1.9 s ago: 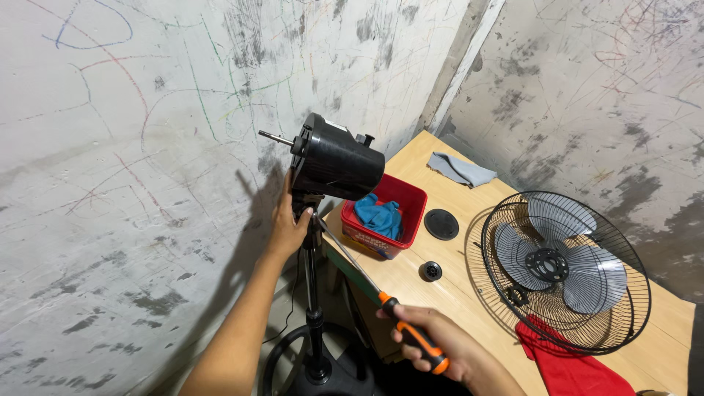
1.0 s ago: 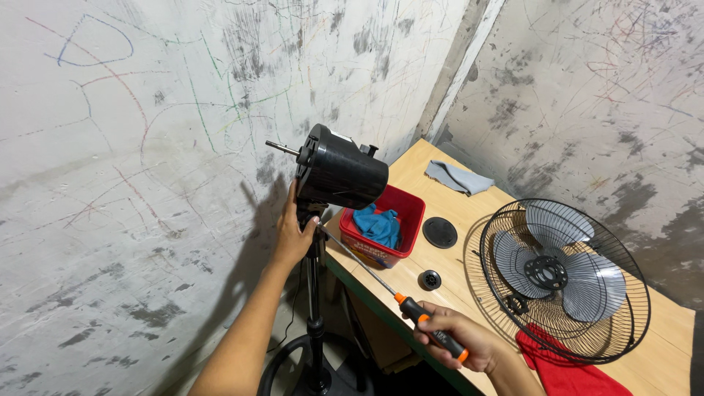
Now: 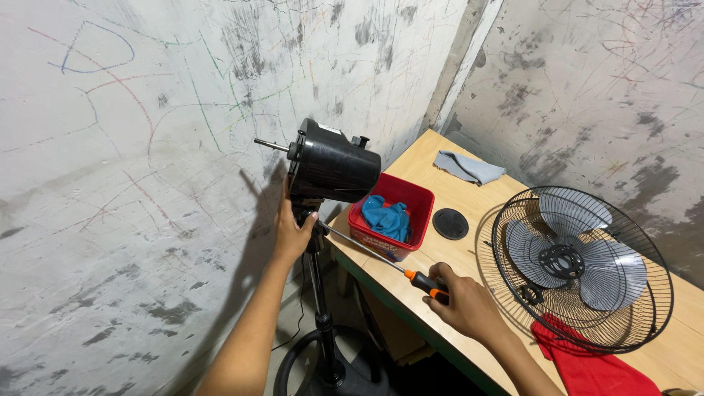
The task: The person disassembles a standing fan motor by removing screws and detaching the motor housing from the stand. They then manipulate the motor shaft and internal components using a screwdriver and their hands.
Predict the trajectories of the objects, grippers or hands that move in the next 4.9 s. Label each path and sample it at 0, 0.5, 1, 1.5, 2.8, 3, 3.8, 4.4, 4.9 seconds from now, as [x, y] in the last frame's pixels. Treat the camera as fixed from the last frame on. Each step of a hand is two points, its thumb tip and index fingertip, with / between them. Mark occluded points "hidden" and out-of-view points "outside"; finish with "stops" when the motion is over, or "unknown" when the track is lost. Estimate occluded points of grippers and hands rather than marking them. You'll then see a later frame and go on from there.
orange and black screwdriver: [404, 272] [404, 267] [406, 270] [403, 274] [405, 293] [402, 299] [426, 295] [473, 312] [470, 297]
black fan motor on stand: [333, 166] [331, 166] [333, 166] [333, 163] [344, 171] [344, 171] [343, 173] [323, 177] [324, 175]
left hand: [317, 215]/[285, 180] [314, 215]/[282, 178] [315, 214]/[286, 177] [315, 211]/[283, 178] [327, 221]/[322, 210] [328, 221]/[322, 211] [325, 222]/[320, 216] [309, 227]/[306, 222] [312, 224]/[308, 219]
right hand: [426, 301]/[433, 274] [431, 298]/[429, 269] [431, 282]/[446, 299] [430, 295]/[430, 293] [416, 326]/[425, 306] [414, 324]/[413, 326] [439, 324]/[446, 299] [472, 330]/[483, 323] [471, 320]/[482, 308]

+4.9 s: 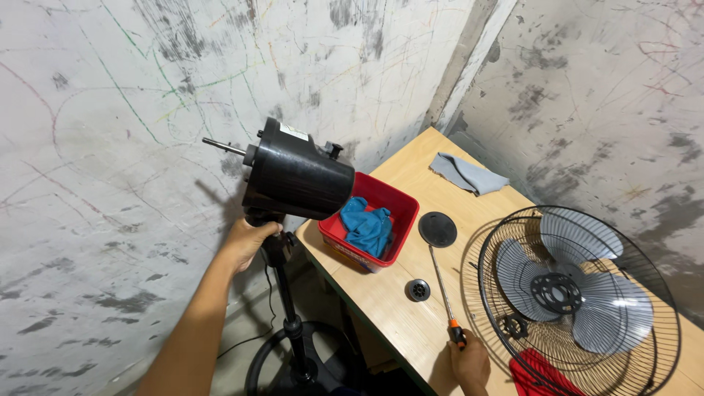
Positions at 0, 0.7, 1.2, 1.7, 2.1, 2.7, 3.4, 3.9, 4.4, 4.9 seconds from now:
black fan motor on stand: [297, 176] [315, 175] [312, 173] [309, 171] [306, 176] stops
left hand: [279, 228]/[276, 222] [283, 212]/[271, 187] [297, 187]/[262, 144] [288, 185]/[269, 156] [280, 186]/[267, 160] stops
right hand: [449, 342]/[463, 330] [297, 241]/[303, 229] [285, 230]/[295, 224] [280, 228]/[285, 231] [278, 236]/[285, 232] [293, 229]/[295, 232] [301, 225]/[291, 235] [286, 231]/[296, 243] [295, 226]/[291, 240] [287, 230]/[285, 245]

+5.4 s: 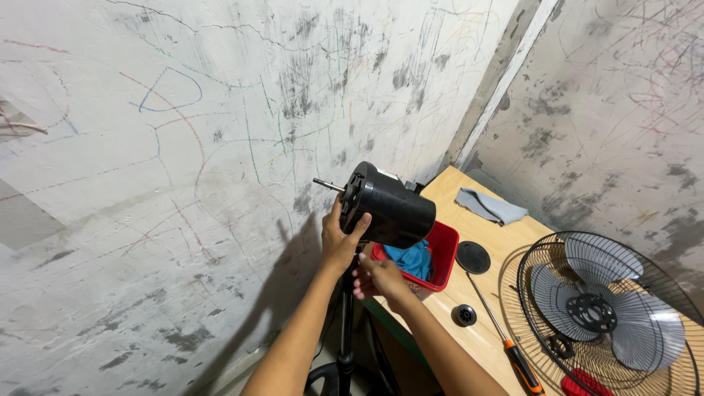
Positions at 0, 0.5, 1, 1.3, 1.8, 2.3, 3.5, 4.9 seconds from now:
left hand: [369, 217]/[340, 195] [367, 218]/[338, 195] [365, 218]/[332, 195] [364, 217]/[330, 193] [364, 217]/[328, 195] [365, 216]/[329, 192] stops
right hand: [362, 253]/[358, 275] [353, 262]/[364, 274] [358, 253]/[352, 268] [354, 256]/[355, 271] [350, 261]/[360, 270] [359, 252]/[351, 265] [352, 252]/[351, 268] [348, 256]/[359, 270]

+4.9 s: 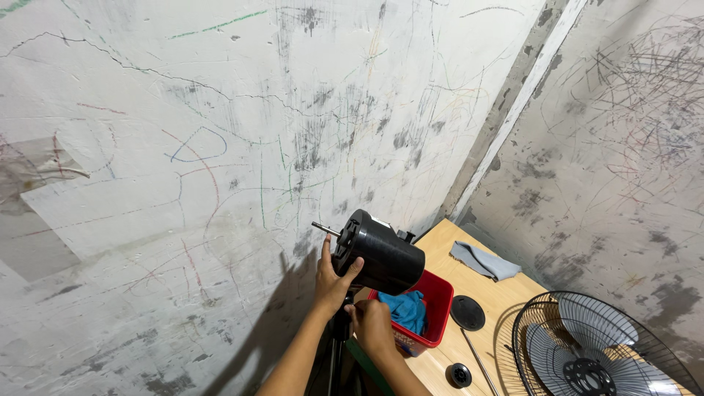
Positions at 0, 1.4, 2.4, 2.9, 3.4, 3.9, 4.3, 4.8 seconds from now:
black fan motor on stand: [378, 254] [378, 252] [363, 252] [364, 260] [382, 261] [402, 263] [418, 269] [414, 266]
left hand: [362, 262]/[327, 237] [360, 257]/[325, 232] [346, 259]/[308, 238] [344, 268]/[298, 246] [364, 267]/[321, 243] [386, 267]/[363, 249] [407, 278]/[379, 248] [404, 277]/[372, 248]
right hand: [346, 306]/[356, 320] [345, 304]/[355, 312] [332, 309]/[339, 313] [335, 314]/[345, 327] [350, 313]/[359, 323] [365, 315]/[374, 317] [380, 319]/[384, 322] [382, 311]/[381, 322]

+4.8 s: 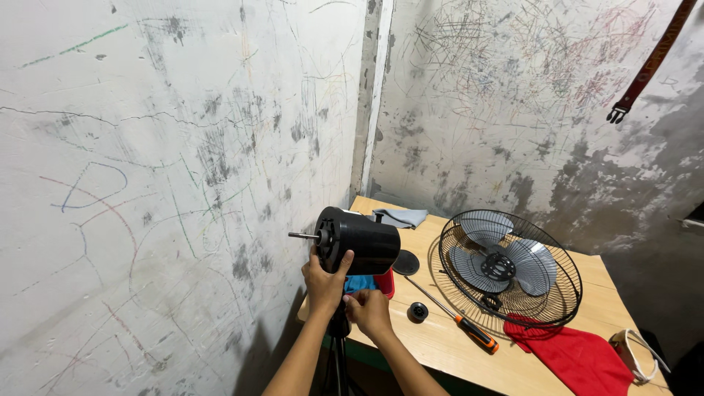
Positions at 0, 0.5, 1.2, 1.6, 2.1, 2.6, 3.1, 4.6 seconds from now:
left hand: [354, 255]/[316, 244] [349, 256]/[312, 245] [348, 255]/[311, 245] [351, 256]/[314, 244] [347, 259]/[316, 248] [347, 264]/[314, 253] [351, 269]/[315, 258] [357, 267]/[318, 254]
right hand: [345, 296]/[348, 306] [340, 300]/[344, 305] [340, 298]/[345, 309] [341, 298]/[344, 306] [344, 299]/[344, 305] [342, 308]/[347, 306] [346, 310]/[339, 323] [354, 307]/[345, 322]

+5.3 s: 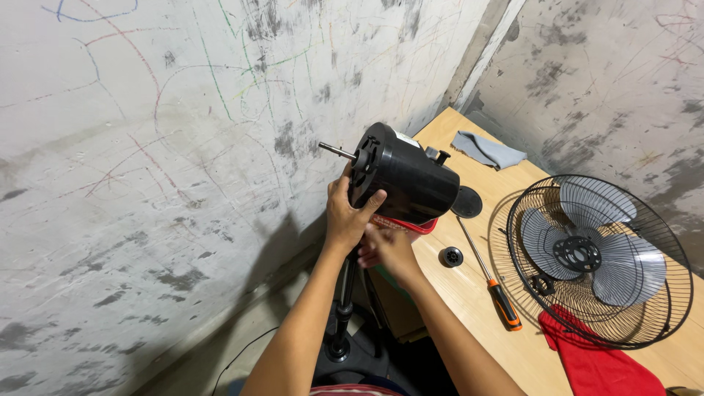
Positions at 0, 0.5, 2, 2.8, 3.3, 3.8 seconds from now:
black fan motor on stand: [404, 178] [399, 182] [382, 175] stops
left hand: [385, 196]/[354, 162] [385, 200]/[350, 168] [361, 188]/[345, 171] stops
right hand: [369, 235]/[366, 244] [369, 233]/[360, 241] [346, 233]/[353, 238] [347, 230]/[355, 239] [354, 225]/[345, 233] [347, 232]/[351, 236]

